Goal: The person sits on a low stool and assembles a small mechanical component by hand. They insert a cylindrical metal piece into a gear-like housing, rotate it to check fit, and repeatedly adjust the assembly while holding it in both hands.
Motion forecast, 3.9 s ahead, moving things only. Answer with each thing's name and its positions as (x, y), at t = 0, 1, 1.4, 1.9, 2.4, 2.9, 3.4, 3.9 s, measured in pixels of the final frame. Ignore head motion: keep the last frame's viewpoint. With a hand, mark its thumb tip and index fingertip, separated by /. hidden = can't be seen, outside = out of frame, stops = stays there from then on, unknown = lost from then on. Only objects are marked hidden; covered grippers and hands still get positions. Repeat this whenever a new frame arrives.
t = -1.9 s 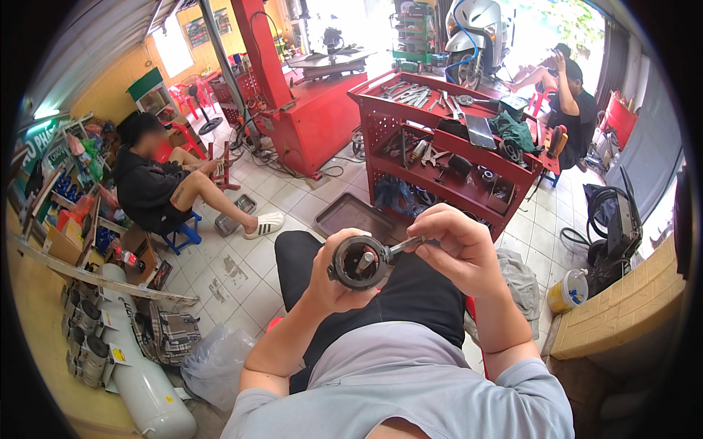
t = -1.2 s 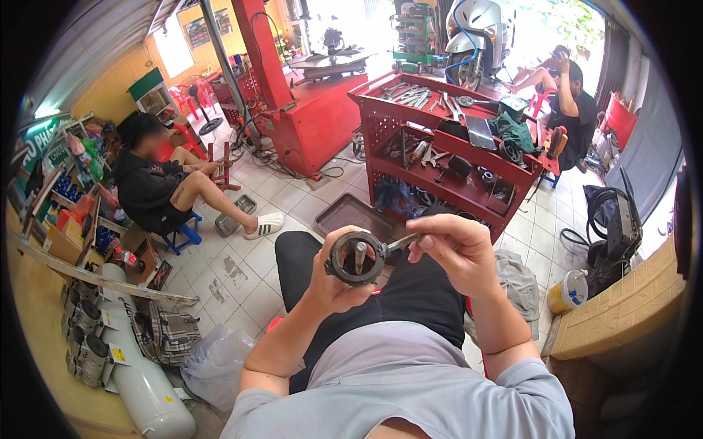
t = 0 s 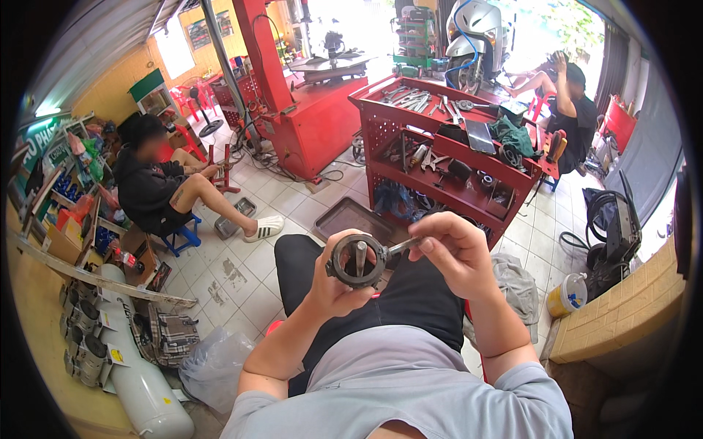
left hand: (372, 288)/(361, 233) (371, 284)/(358, 228) (370, 282)/(362, 229) (364, 277)/(367, 240) (353, 262)/(370, 230) (351, 258)/(373, 232) (342, 243)/(377, 235) (351, 245)/(374, 229)
right hand: (422, 244)/(412, 225) (423, 249)/(413, 231) (420, 242)/(414, 222) (422, 240)/(418, 225) (416, 237)/(415, 214) (423, 239)/(416, 221) (419, 235)/(416, 220) (417, 228)/(416, 225)

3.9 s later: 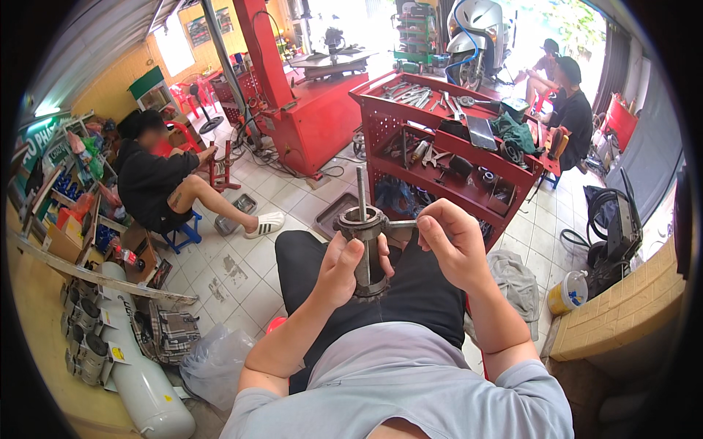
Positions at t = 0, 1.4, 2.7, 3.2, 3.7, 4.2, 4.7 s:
cylindrical metal assembly with gear end and side bolt: (366, 249) (338, 233) (386, 254) (393, 267) (391, 269) (393, 261) (387, 272)
left hand: (352, 240)/(376, 225) (305, 220)/(339, 215) (406, 283)/(399, 215) (384, 260)/(391, 230) (372, 244)/(370, 202) (395, 288)/(399, 227) (328, 201)/(327, 182)
right hand: (418, 224)/(417, 221) (361, 265)/(377, 266) (398, 248)/(414, 253) (401, 254)/(420, 257) (402, 259)/(421, 261) (400, 255)/(418, 257) (395, 265)/(417, 265)

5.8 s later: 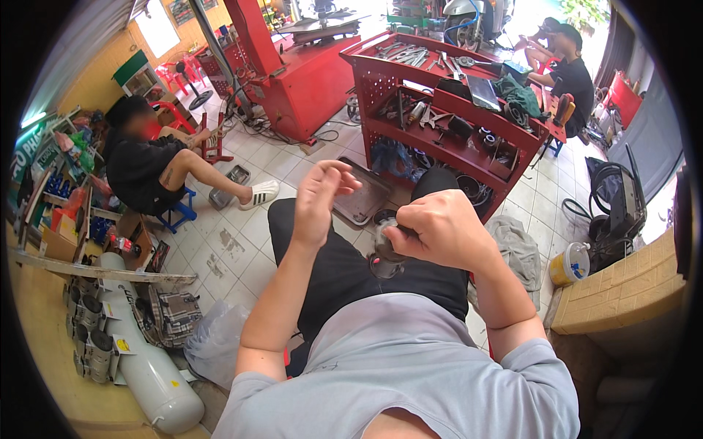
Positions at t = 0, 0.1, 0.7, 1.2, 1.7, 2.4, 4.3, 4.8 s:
left hand: (336, 171)/(348, 168) (366, 206)/(373, 185) (393, 252)/(396, 196) (391, 266)/(402, 204) (354, 180)/(358, 165) (398, 270)/(406, 209) (388, 243)/(393, 193) (396, 271)/(409, 216)

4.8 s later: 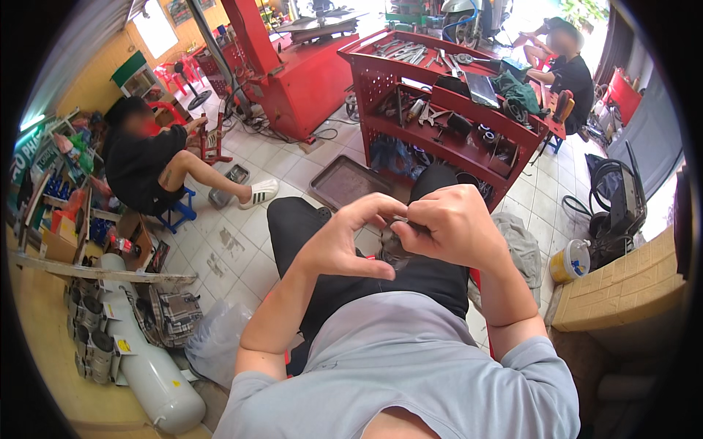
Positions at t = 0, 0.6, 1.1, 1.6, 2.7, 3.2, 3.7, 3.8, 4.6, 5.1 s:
left hand: (395, 270)/(407, 214) (361, 183)/(364, 173) (401, 274)/(414, 217) (357, 192)/(365, 179) (391, 270)/(401, 208) (383, 234)/(387, 193) (395, 285)/(412, 211) (405, 289)/(420, 213) (396, 279)/(409, 213) (412, 284)/(420, 217)

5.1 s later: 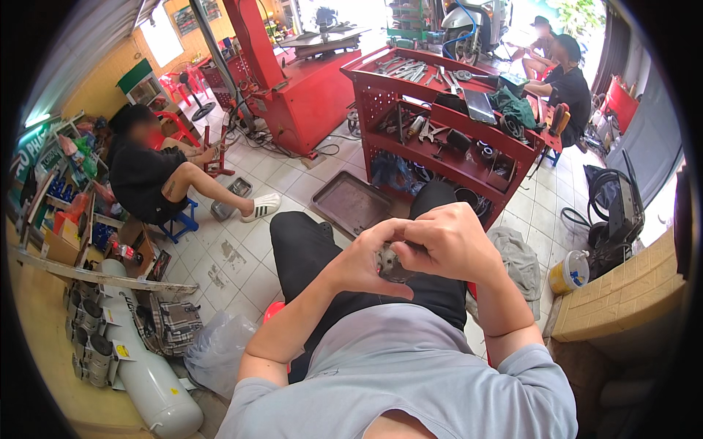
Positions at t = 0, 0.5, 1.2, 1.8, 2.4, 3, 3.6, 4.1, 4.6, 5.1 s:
cylindrical metal assembly with gear end and side bolt: (390, 261) (392, 257) (384, 236) (382, 233) stops
left hand: (410, 295)/(418, 232) (414, 287)/(416, 250) (404, 254)/(397, 221) (403, 249)/(391, 216) stops
right hand: (400, 247)/(416, 244) (402, 241)/(426, 240) (397, 241)/(412, 225) (397, 235)/(409, 221) (394, 237)/(405, 222) (397, 236)/(406, 218) stops

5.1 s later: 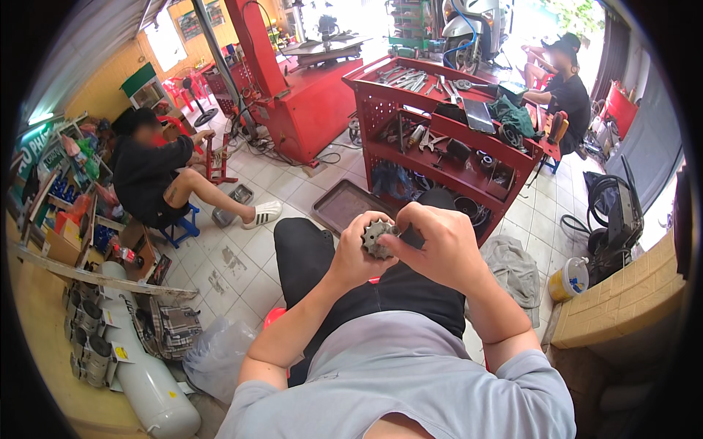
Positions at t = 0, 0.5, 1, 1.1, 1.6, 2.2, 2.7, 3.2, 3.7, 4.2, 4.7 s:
right hand: (397, 242)/(403, 223) (392, 244)/(400, 226) (399, 242)/(404, 222) (400, 241)/(404, 222) (390, 246)/(397, 227) (396, 242)/(401, 222) (390, 245)/(394, 222) (390, 239)/(397, 221) (389, 242)/(395, 226) (381, 242)/(406, 225) (388, 238)/(406, 230)

